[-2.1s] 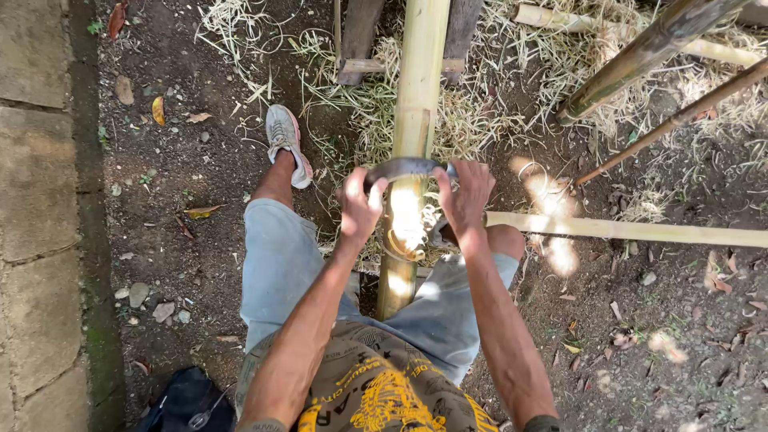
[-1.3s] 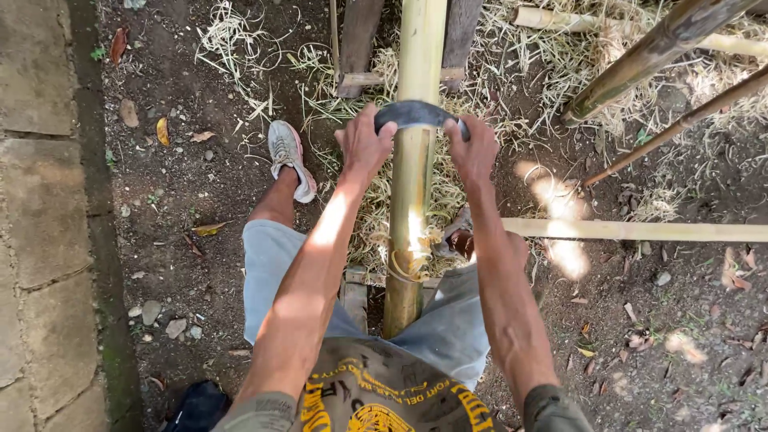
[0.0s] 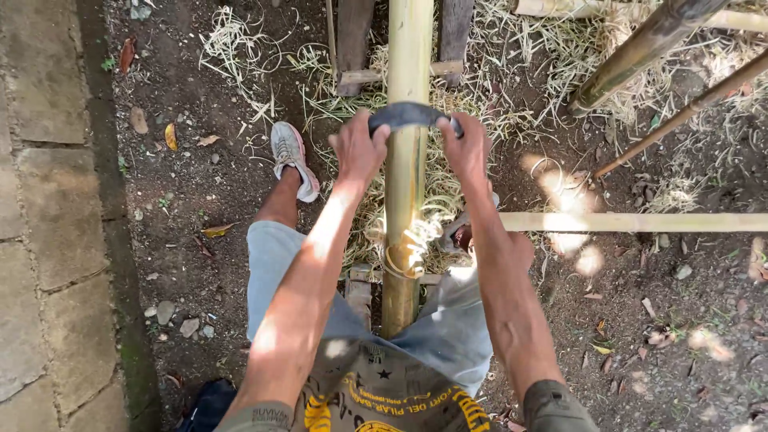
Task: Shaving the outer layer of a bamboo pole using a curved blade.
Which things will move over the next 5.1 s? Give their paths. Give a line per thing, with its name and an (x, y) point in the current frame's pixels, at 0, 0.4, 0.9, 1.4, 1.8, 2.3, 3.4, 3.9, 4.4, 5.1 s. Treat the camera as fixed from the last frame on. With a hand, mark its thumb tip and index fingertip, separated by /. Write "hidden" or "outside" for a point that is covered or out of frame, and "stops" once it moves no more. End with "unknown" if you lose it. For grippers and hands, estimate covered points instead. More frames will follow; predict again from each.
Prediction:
curved sickle blade: (408, 114) (410, 121) (416, 129) (411, 203) (407, 108) (407, 208) (389, 127) (395, 113) (390, 160) (397, 107)
left hand: (385, 126)/(378, 124) (389, 137)/(378, 132) (391, 142)/(380, 136) (387, 219)/(374, 216) (381, 128)/(369, 123) (383, 223)/(373, 224) (362, 146)/(354, 141) (366, 135)/(356, 138) (360, 180)/(356, 186) (367, 125)/(358, 132)
right hand: (442, 117)/(451, 124) (447, 124)/(451, 127) (446, 136)/(451, 139) (438, 204)/(444, 202) (438, 112)/(446, 114) (439, 213)/(443, 202) (425, 134)/(436, 131) (434, 114)/(446, 117) (425, 164)/(436, 161) (437, 113)/(445, 118)

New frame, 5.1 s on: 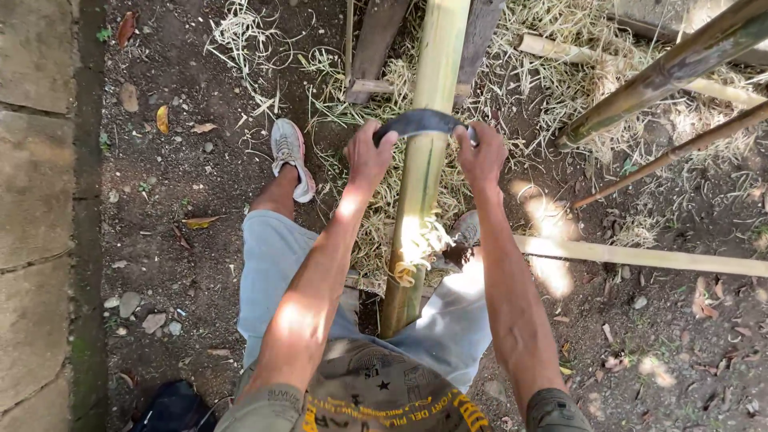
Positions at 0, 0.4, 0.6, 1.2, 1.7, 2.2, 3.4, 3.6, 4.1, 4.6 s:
curved sickle blade: (422, 120) (418, 149) (408, 202) (423, 139) (415, 177) (416, 192) (432, 150) (428, 184) (421, 225) (481, 177)
left hand: (392, 134)/(382, 140) (387, 163)/(381, 168) (378, 209)/(376, 212) (389, 153)/(381, 163) (381, 189)/(379, 193) (382, 207)/(377, 216) (401, 164)/(392, 170) (392, 190)/(389, 194) (390, 235)/(383, 228) (438, 245)/(410, 215)
right hand: (459, 131)/(465, 137) (454, 162)/(463, 160) (445, 212)/(453, 208) (457, 144)/(467, 147) (450, 186)/(458, 180) (449, 198)/(455, 196) (461, 155)/(467, 157) (458, 190)/(460, 186) (458, 243)/(460, 241) (485, 233)/(472, 241)

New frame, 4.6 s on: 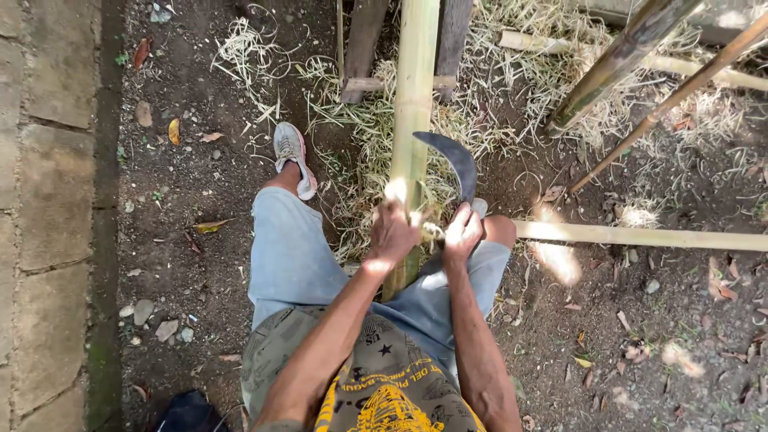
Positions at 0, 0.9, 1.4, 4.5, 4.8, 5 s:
curved sickle blade: (456, 152) (453, 145) (400, 139) (381, 105) (384, 125) (386, 129)
thick green bamboo pole: (410, 134) (412, 123) (410, 109) (397, 162) stops
left hand: (421, 218)/(392, 192) (418, 255)/(385, 223) (423, 248)/(381, 228) unknown
right hand: (467, 205)/(456, 216) (437, 197)/(436, 210) (417, 200)/(427, 190) (392, 160)/(413, 165) (417, 157)/(423, 177) (418, 157)/(427, 178)

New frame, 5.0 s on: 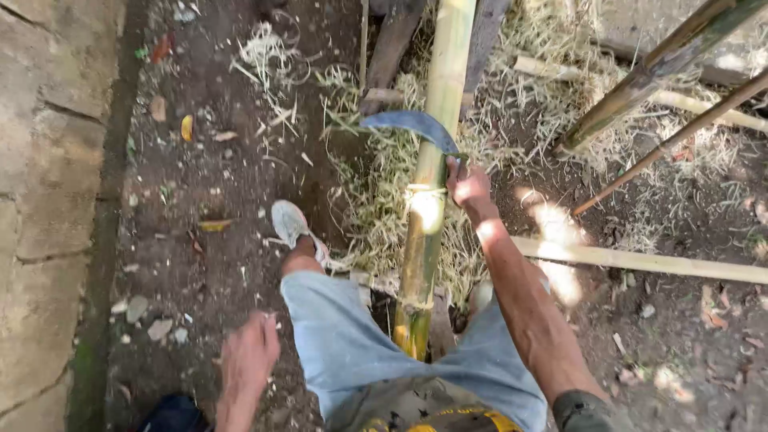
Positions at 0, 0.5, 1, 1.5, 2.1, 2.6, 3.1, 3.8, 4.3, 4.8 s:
curved sickle blade: (420, 124) (419, 134) (421, 133) (420, 180) (417, 249) (427, 225) (437, 131) (427, 137) (417, 247) (428, 138)
left hand: (272, 315)/(268, 318) (384, 139)/(372, 120) (392, 140)/(387, 137) (389, 187)/(387, 189) (395, 251)/(388, 244) (407, 228)/(401, 221) (410, 139)/(406, 130) (400, 147)/(396, 140) (395, 248)/(390, 241) (400, 147)/(396, 145)
right hand: (450, 154)/(455, 176) (458, 160)/(460, 156) (451, 144)/(459, 144) (452, 193)/(459, 187) (454, 261)/(452, 251) (460, 239)/(465, 230) (473, 142)/(474, 141) (457, 152)/(460, 155) (448, 250)/(448, 246) (455, 146)/(460, 157)

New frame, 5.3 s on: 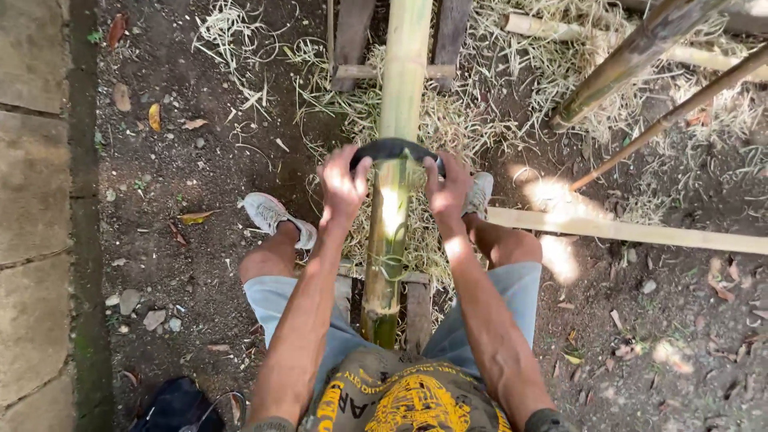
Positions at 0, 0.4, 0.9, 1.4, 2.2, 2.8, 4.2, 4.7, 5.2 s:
curved sickle blade: (395, 149) (390, 230) (405, 112) (405, 136) (407, 160) (409, 147) (412, 154) (408, 232) (412, 140)
left hand: (365, 158)/(359, 153) (366, 241)/(360, 234) (378, 124)/(369, 121) (381, 143)/(374, 144) (385, 168)/(374, 168) (385, 151)/(375, 150) (391, 164)/(381, 156) (389, 249)/(381, 243) (390, 146)/(379, 145)
right hand: (427, 161)/(434, 160) (431, 235)/(431, 228) (437, 125)/(438, 131) (439, 147)/(441, 149) (439, 167)/(437, 170) (437, 154)/(440, 153) (438, 164)/(435, 162) (434, 238)/(429, 237) (439, 151)/(439, 157)

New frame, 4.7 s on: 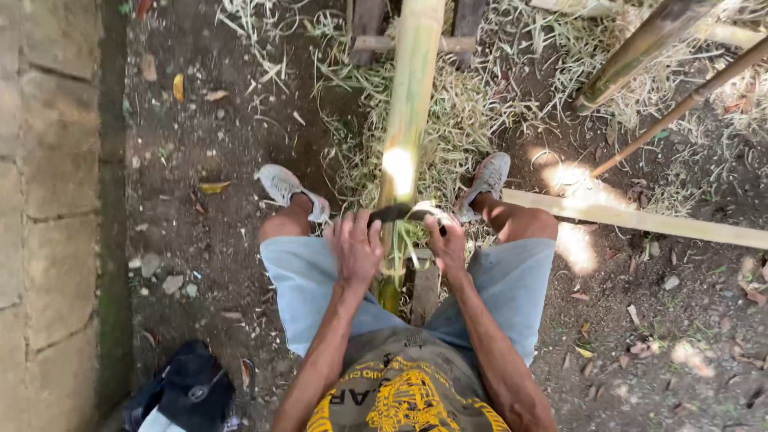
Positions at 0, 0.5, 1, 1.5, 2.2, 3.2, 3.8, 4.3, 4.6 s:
curved sickle blade: (401, 211) (406, 119) (403, 134) (396, 161) (388, 174) (390, 93) (385, 201) (380, 221) (398, 190)
thick green bamboo pole: (407, 118) (407, 118) (407, 118) (407, 118) (407, 118) (407, 118) (407, 118) (396, 108) (388, 93)
left hand: (377, 224)/(370, 218) (381, 122)/(372, 122) (380, 138)/(371, 136) (367, 169)/(365, 164) (369, 182)/(365, 176) (363, 103)/(357, 106) (364, 209)/(358, 209) (404, 171)/(389, 140) (392, 155)/(376, 131)
right hand: (428, 220)/(424, 220) (434, 132)/(436, 139) (432, 145)/(434, 143) (428, 178)/(442, 182) (426, 191)/(436, 190) (423, 110)/(436, 125) (417, 211)/(421, 204) (422, 220)/(421, 210) (418, 203)/(423, 192)

